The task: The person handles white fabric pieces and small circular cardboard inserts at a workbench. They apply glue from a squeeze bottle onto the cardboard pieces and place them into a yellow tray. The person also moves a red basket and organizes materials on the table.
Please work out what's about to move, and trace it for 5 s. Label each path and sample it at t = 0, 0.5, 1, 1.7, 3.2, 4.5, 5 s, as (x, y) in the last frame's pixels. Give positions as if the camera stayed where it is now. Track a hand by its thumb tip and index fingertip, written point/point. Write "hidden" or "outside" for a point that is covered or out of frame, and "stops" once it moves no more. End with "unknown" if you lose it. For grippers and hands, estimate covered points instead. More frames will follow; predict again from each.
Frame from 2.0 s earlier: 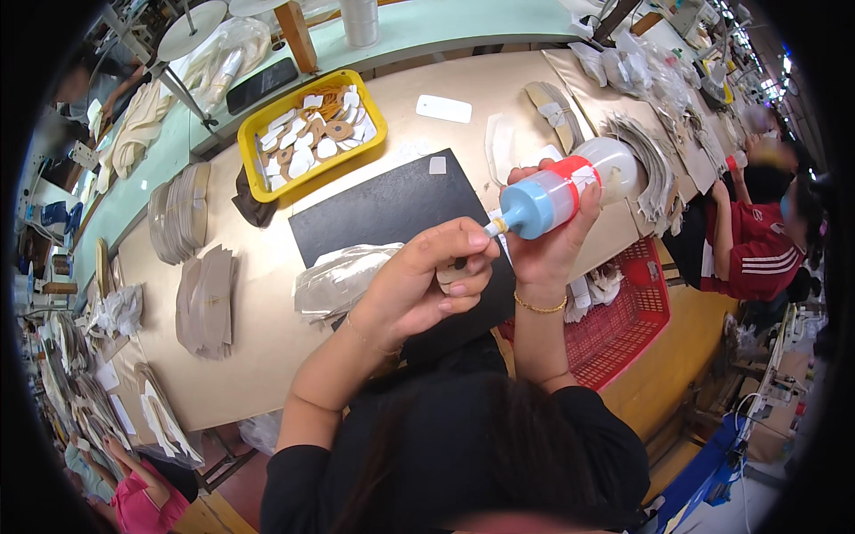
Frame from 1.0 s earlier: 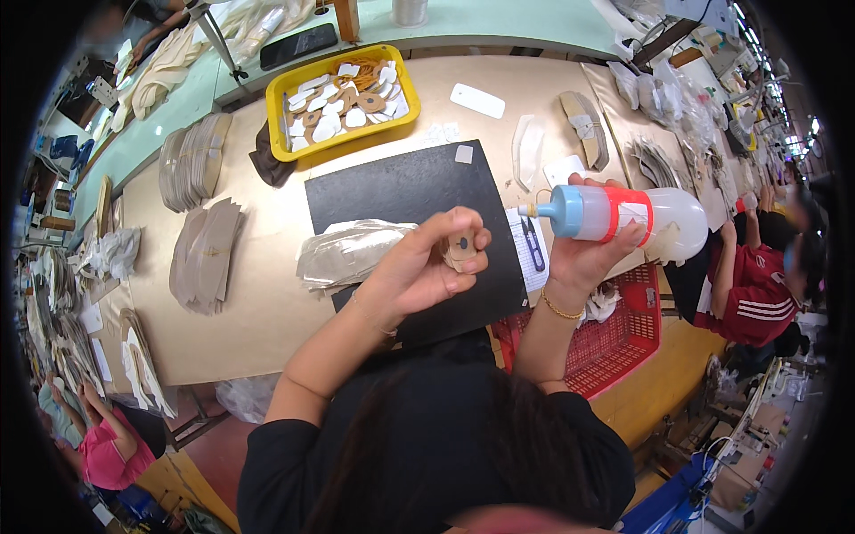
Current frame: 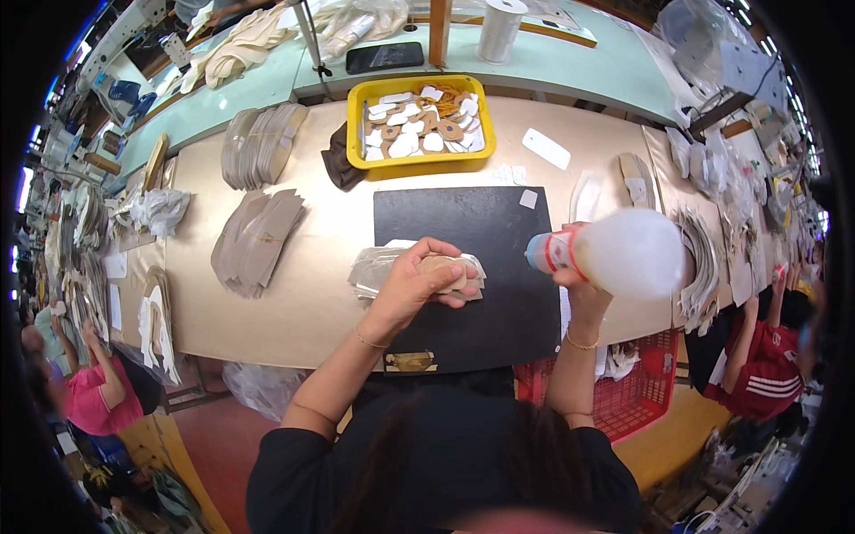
squeeze glue bottle with blue cap: (608, 254) (604, 237) (619, 241) (638, 239) (660, 266) (622, 327) (624, 313)
stack of brown cardboard inserts: (445, 274) (435, 260) (432, 258) (444, 264) (474, 279) (467, 262) (468, 258)
brown cardboard insert with hole: hidden hidden hidden (480, 263) (509, 278) (499, 257) (499, 255)
left hand: (457, 265)/(459, 256) (448, 255)/(451, 244) (449, 254)/(450, 247) (471, 262)/(471, 249) (509, 280)/(512, 268) (501, 257)/(501, 246) (501, 251)/(499, 243)
right hand: (542, 277)/(581, 224) (576, 267)/(599, 201) (615, 289)/(599, 200) (670, 259)/(637, 204) (681, 284)/(663, 234) (563, 370)/(602, 269) (590, 348)/(616, 252)

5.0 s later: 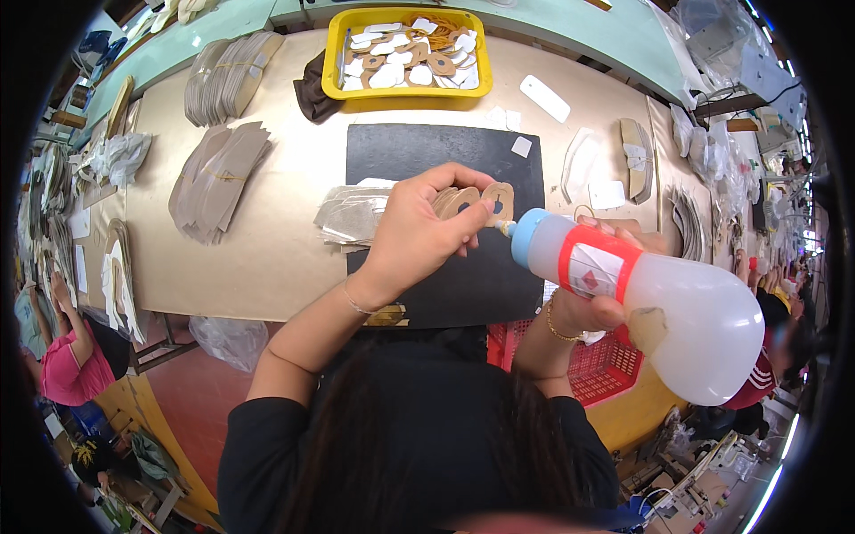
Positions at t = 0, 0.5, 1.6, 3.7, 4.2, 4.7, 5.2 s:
squeeze glue bottle with blue cap: (633, 291) (639, 269) (620, 272) (626, 279) (625, 259) (629, 267) (618, 262)
stack of brown cardboard inserts: (456, 204) hidden (442, 202) (369, 155) (346, 145) (431, 193) (449, 204)
brown cardboard insert with hole: (497, 204) (416, 149) (386, 136) stops
brown cardboard insert with hole: hidden hidden (479, 197) (412, 151) (385, 141) (360, 133) (360, 133)
brown cardboard insert with hole: hidden hidden hidden hidden hidden (473, 191) (483, 207)
left hand: (496, 200)/(493, 190) (414, 145)/(407, 144) (480, 197)/(474, 190) (407, 154)/(399, 154) (349, 125)/(361, 118) (470, 194)/(467, 184) (481, 209)/(478, 197)
right hand: (595, 327)/(627, 220) (637, 301)/(614, 216) (562, 300)/(613, 201) (583, 308)/(602, 219) (596, 283)/(607, 208) (597, 302)/(627, 202) (556, 280)/(608, 194)

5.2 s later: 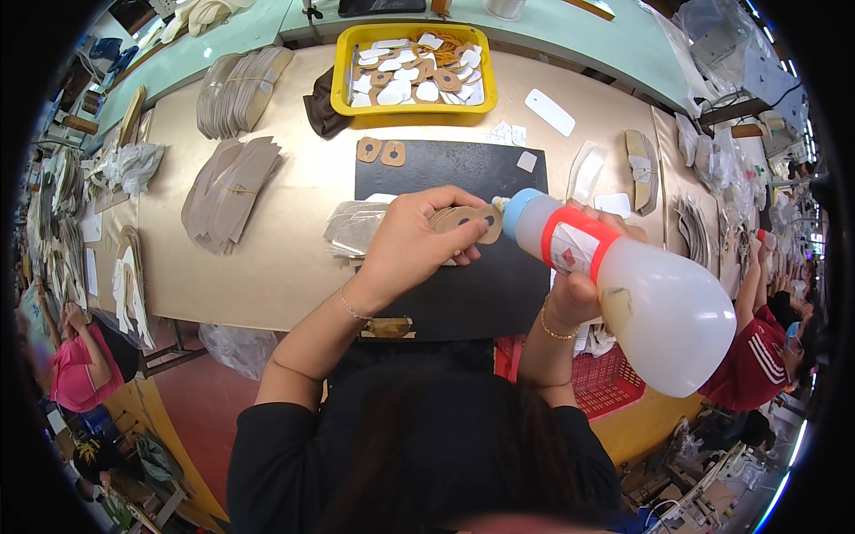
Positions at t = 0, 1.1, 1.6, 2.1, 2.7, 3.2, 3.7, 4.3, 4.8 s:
squeeze glue bottle with blue cap: (617, 276) (619, 283) (630, 272) (622, 276) (617, 285) (626, 282) (635, 276) (629, 269) (629, 286)
stack of brown cardboard inserts: (454, 220) hidden (431, 183) (462, 211) (458, 203) (450, 182) (444, 164) (464, 206) (461, 200)
brown cardboard insert with hole: (486, 223) (446, 158) (439, 152) stops
brown cardboard insert with hole: hidden hidden (465, 179) (495, 209) (498, 203) (493, 187) (483, 175) (469, 159) (469, 159)
brown cardboard insert with hole: hidden hidden hidden hidden hidden hidden (465, 159) (501, 211) (505, 203)
left hand: (485, 225)/(483, 214) (450, 154)/(442, 157) (463, 180)/(466, 169) (492, 214)/(491, 199) (494, 202)/(489, 200) (489, 187)/(483, 184) (464, 153)/(475, 144) (501, 210)/(502, 196) (500, 198)/(496, 202)
right hand: (555, 295)/(608, 209) (584, 309)/(602, 230) (597, 299)/(618, 210) (580, 298)/(612, 208) (562, 301)/(606, 222) (591, 303)/(613, 228) (611, 296)/(631, 220) (582, 294)/(626, 206) (576, 310)/(627, 228)

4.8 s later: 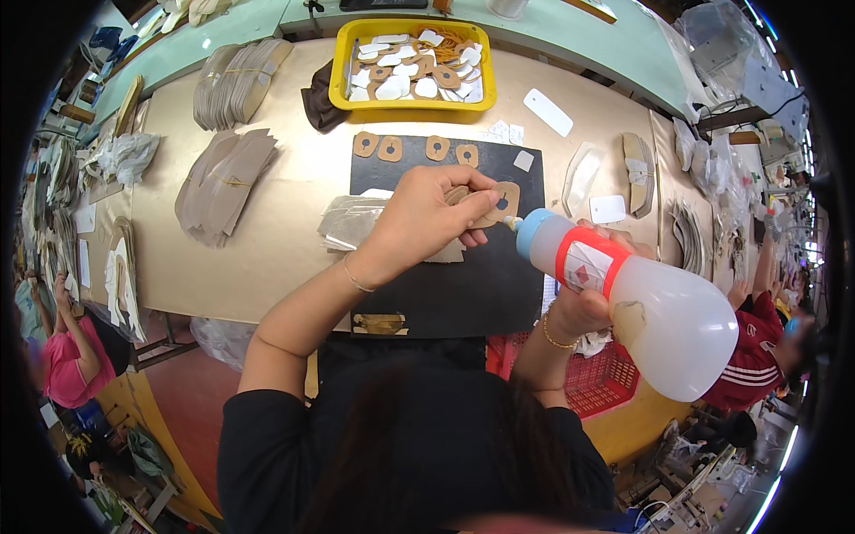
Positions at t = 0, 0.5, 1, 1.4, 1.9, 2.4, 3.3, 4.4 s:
squeeze glue bottle with blue cap: (625, 287) (628, 290) (626, 286) (630, 274) (618, 268) (622, 287) (616, 277) (615, 270)
stack of brown cardboard inserts: (458, 198) (447, 189) (424, 168) (406, 151) (453, 193) (446, 183) hidden (465, 206)
brown cardboard insert with hole: (502, 202) (488, 195) (419, 140) stops
brown cardboard insert with hole: hidden hidden hidden (440, 154) (490, 194) (493, 189) (484, 172) (488, 159)
left hand: (498, 196)/(493, 200) (477, 186)/(473, 192) (416, 132)/(408, 137) (441, 155)/(442, 140) (493, 201)/(489, 184) (488, 184)/(484, 185) (480, 171)/(477, 171) (494, 216)/(481, 219)
right hand: (571, 310)/(624, 230) (590, 309)/(612, 233) (588, 305)/(612, 233) (596, 295)/(627, 214) (565, 289)/(616, 202) (564, 308)/(619, 221) (582, 290)/(609, 228) (562, 280)/(604, 209)

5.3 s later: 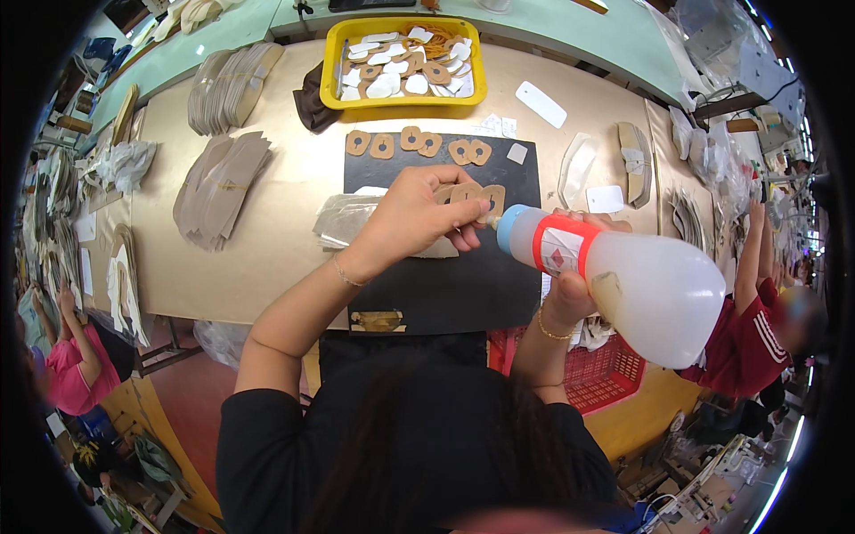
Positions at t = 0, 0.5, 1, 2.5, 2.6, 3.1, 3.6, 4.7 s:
stack of brown cardboard inserts: (457, 196) (444, 189) (434, 182) (449, 190) (439, 187) (443, 191) (448, 195) (450, 190)
brown cardboard insert with hole: (490, 202) (449, 154) (444, 146) stops
brown cardboard insert with hole: hidden hidden (455, 188) (479, 198) (466, 197) (470, 197) (475, 197) (486, 194)
left hand: (490, 203)/(481, 207) (448, 151)/(437, 160) (460, 188)/(462, 184) (478, 189)/(475, 195) (465, 190)/(462, 193) (413, 138)/(411, 136) (483, 197)/(485, 190) (483, 189)/(484, 193)
right hand: (549, 281)/(590, 211) (569, 283)/(601, 217) (566, 269)/(601, 200) (572, 284)/(597, 214) (578, 285)/(600, 215) (569, 282)/(601, 219) (562, 290)/(600, 201) (540, 299)/(594, 214)

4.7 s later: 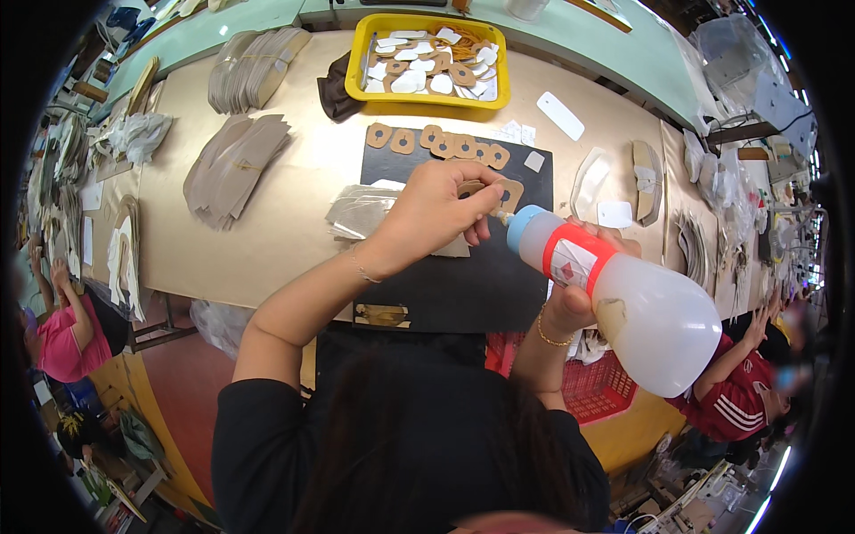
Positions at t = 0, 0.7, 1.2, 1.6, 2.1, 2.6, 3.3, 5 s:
squeeze glue bottle with blue cap: (612, 284) (616, 286) (628, 285) (617, 277) (624, 285) (608, 266) (614, 272) (616, 283)
stack of brown cardboard inserts: (470, 190) (448, 178) (433, 170) (463, 202) (466, 196) (471, 196) hidden (469, 200)
brown cardboard insert with hole: (506, 196) (409, 141) (422, 136) stops
brown cardboard insert with hole: hidden hidden (461, 175) (493, 209) (497, 200) (499, 198) (399, 141) (501, 202)
left hand: (503, 191)/(502, 195) (409, 127)/(398, 120) (465, 168)/(465, 164) (499, 212)/(499, 202) (496, 195)/(499, 198) (499, 195)/(500, 194) (387, 127)/(369, 118) (495, 201)/(498, 203)
right hand: (553, 302)/(609, 225) (575, 310)/(602, 232) (579, 306)/(619, 227) (564, 296)/(608, 217) (573, 302)/(619, 227) (559, 275)/(595, 210) (583, 290)/(601, 223) (566, 301)/(610, 224)

